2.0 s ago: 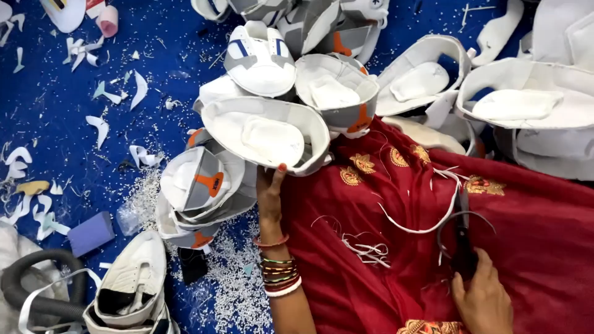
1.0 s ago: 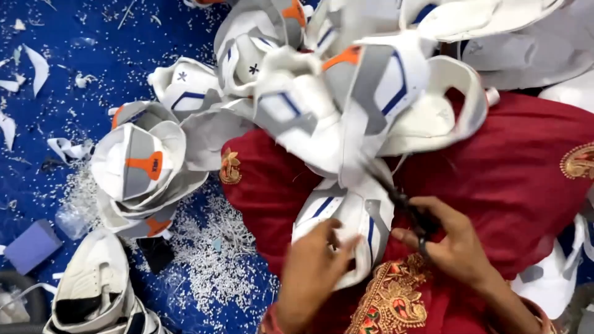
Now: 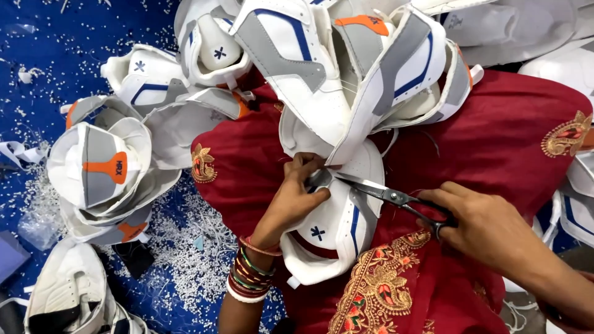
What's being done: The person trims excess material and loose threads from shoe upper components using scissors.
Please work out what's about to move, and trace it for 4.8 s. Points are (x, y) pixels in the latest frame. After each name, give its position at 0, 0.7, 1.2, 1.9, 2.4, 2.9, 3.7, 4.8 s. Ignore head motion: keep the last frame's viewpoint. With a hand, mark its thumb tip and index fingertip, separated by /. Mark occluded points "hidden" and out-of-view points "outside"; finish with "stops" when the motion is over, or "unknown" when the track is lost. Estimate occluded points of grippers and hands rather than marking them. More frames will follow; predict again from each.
black-handled scissors: (397, 198) (403, 204) (414, 205) (409, 215) (387, 177) (261, 28) (356, 198) (362, 194)
white and grey shoe upper: (332, 218) (335, 216) (338, 218) (334, 216) (336, 230) (246, 193) (294, 190) (294, 186)
white and grey shoe upper: (390, 79) (390, 79) (390, 79) (390, 79) (390, 79) (238, 37) (275, 75) (275, 75)
left hand: (326, 195)/(327, 164) (334, 196)/(340, 172) (341, 196)/(343, 179) (274, 167)/(259, 148) (315, 246)/(300, 220) (297, 247)/(289, 225) (280, 158)/(286, 145) (291, 161)/(297, 155)
right hand: (438, 228)/(421, 189) (446, 237)/(425, 195) (453, 239)/(434, 200) (445, 246)/(428, 216) (388, 208)/(392, 186) (241, 45)/(244, 20) (393, 221)/(375, 193) (383, 218)/(382, 193)

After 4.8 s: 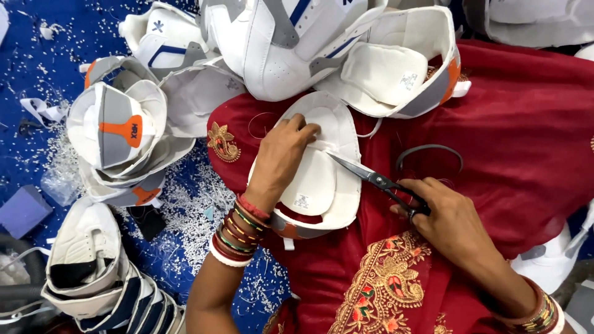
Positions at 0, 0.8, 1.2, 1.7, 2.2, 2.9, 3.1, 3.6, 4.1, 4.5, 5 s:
black-handled scissors: (379, 181) (376, 180) (373, 177) (358, 176) (356, 176) (355, 177) (358, 181) (373, 186) (331, 161) (335, 156) (330, 158)
white and grey shoe upper: (308, 165) (314, 167) (316, 165) (314, 171) (314, 170) (315, 169) (312, 174) (310, 179) (286, 188) (293, 182) (291, 183)
left hand: (307, 138)/(314, 133) (313, 143)/(324, 131) (306, 135)/(313, 125) (289, 150)/(294, 141) (285, 144)/(301, 123) (300, 153)/(307, 144) (220, 130)/(221, 116) (295, 154)/(276, 125) (164, 189)/(140, 179) (266, 190)/(249, 168) (241, 162)/(241, 161)
right hand: (398, 208)/(400, 181) (392, 210)/(399, 182) (406, 207)/(393, 181) (399, 204)/(384, 170) (389, 203)/(376, 175) (391, 202)/(378, 173) (390, 204)/(376, 177) (379, 217)/(387, 190) (329, 189)/(334, 166) (333, 186)/(339, 164) (335, 188)/(340, 167)

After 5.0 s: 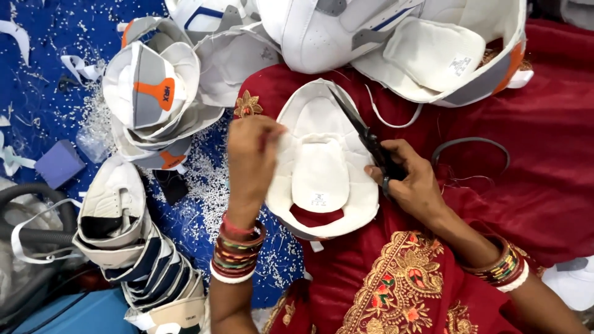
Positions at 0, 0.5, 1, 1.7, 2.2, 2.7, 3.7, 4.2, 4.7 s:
black-handled scissors: (369, 139) (371, 134) (352, 163) (342, 155) (383, 135) (432, 171) (401, 108) (394, 139) (409, 138)
white and grey shoe upper: (322, 161) (323, 156) (325, 153) (327, 156) (327, 152) (283, 125) (307, 155) (318, 154) (325, 148)
left hand: (278, 132)/(278, 130) (285, 169)/(257, 151) (255, 149)/(252, 145) (248, 153)/(247, 150) (332, 238)/(326, 198) (274, 191)/(263, 158) (250, 213)/(275, 178) (295, 204)/(280, 170) (308, 208)/(283, 177)
right hand: (370, 171)/(378, 150) (371, 167)/(380, 144) (389, 191)/(375, 157) (368, 181)/(363, 154) (381, 172)/(396, 146) (412, 193)/(428, 171) (377, 158)/(375, 138) (370, 200)/(383, 160) (378, 201)/(396, 158)

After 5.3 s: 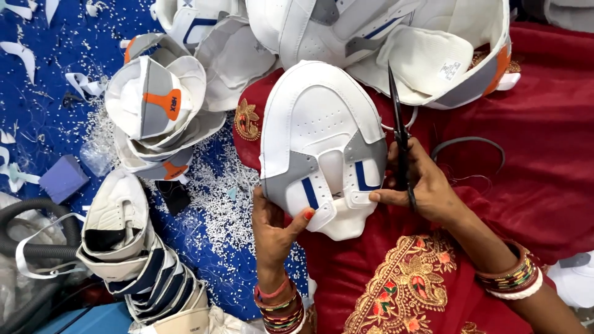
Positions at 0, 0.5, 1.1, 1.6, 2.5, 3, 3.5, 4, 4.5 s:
black-handled scissors: (401, 137) (403, 138) (411, 124) (414, 124) outside outside (567, 98) (375, 147) (469, 46)
white and grey shoe upper: (436, 56) (436, 56) (436, 56) (436, 56) (436, 56) outside (283, 174) (301, 190) (320, 176)
white and grey shoe upper: (332, 28) (332, 28) (332, 28) (332, 28) (332, 28) (332, 28) (332, 28) (332, 28) (388, 63)
left hand: (311, 212)/(283, 181) (314, 212)/(288, 191) (266, 219)/(294, 182) (297, 231)/(285, 202) (335, 134)/(336, 103) outside (263, 225)/(270, 198) (280, 178)/(263, 156) (325, 155)/(316, 103)
right hand: (373, 198)/(389, 158) (375, 196)/(391, 159) (392, 171)/(395, 140) (392, 176)/(396, 136) outside outside (487, 144)/(498, 111) (365, 165)/(366, 144) (452, 70)/(473, 39)

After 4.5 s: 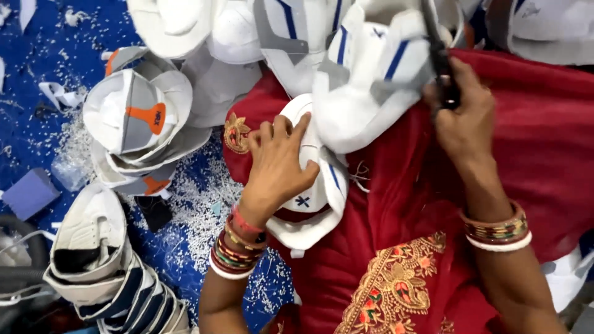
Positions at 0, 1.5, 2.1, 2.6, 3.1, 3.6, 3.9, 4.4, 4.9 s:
black-handled scissors: (441, 65) (368, 174) (383, 157) (385, 154) (370, 158) (376, 150) (412, 115) (456, 155) (419, 139)
white and grey shoe upper: (311, 186) (350, 159) (338, 158) (325, 155) (327, 158) (324, 156) (333, 146) (363, 132) (365, 133)
white and grey shoe upper: (373, 79) (241, 113) stops
left hand: (315, 165)/(306, 116) (296, 132)/(318, 100) (296, 138)/(309, 130) (272, 140)/(257, 123) (298, 164)/(293, 158) (193, 186)/(153, 197) (311, 216)/(275, 183) (380, 208)/(388, 190) (348, 122)/(346, 115)
right hand: (428, 86)/(444, 59) (371, 210)/(372, 182) (436, 179)/(398, 140) (422, 174)/(399, 142) (417, 162)/(382, 138) (386, 180)/(389, 137) (393, 146)/(410, 130) (461, 180)/(468, 152) (457, 152)/(449, 133)

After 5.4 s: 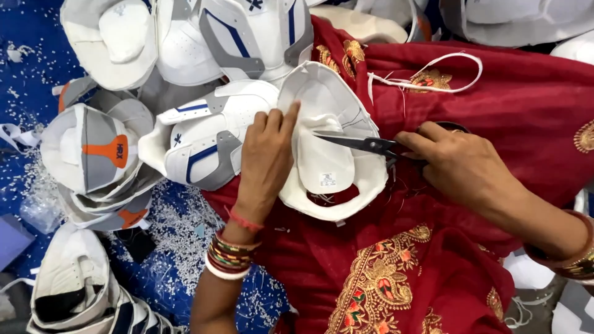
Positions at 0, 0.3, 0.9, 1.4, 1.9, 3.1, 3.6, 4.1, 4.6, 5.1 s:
black-handled scissors: (373, 146) (369, 142) (400, 137) (455, 163) (449, 150) (457, 121) (486, 99) (479, 99) (472, 109) (470, 113)
white and grey shoe upper: (331, 142) (331, 146) (332, 147) (338, 145) (343, 147) (352, 102) (369, 128) (353, 118) (351, 118) (358, 122)
left hand: (279, 137)/(293, 100) (286, 133)/(296, 119) (210, 120)/(154, 112) (358, 151)/(358, 144) (280, 145)/(275, 130) (333, 161)/(327, 129) (290, 163)/(317, 135) (328, 191)/(302, 136) (333, 190)/(305, 144) (347, 195)/(318, 159)
right hand: (427, 158)/(402, 136) (417, 152)/(395, 131) (414, 165)/(417, 135) (497, 185)/(485, 157) (474, 177)/(470, 148) (440, 158)/(422, 144) (455, 133)/(455, 121) (430, 165)/(448, 129) (422, 169)/(444, 136) (423, 167)/(443, 136)

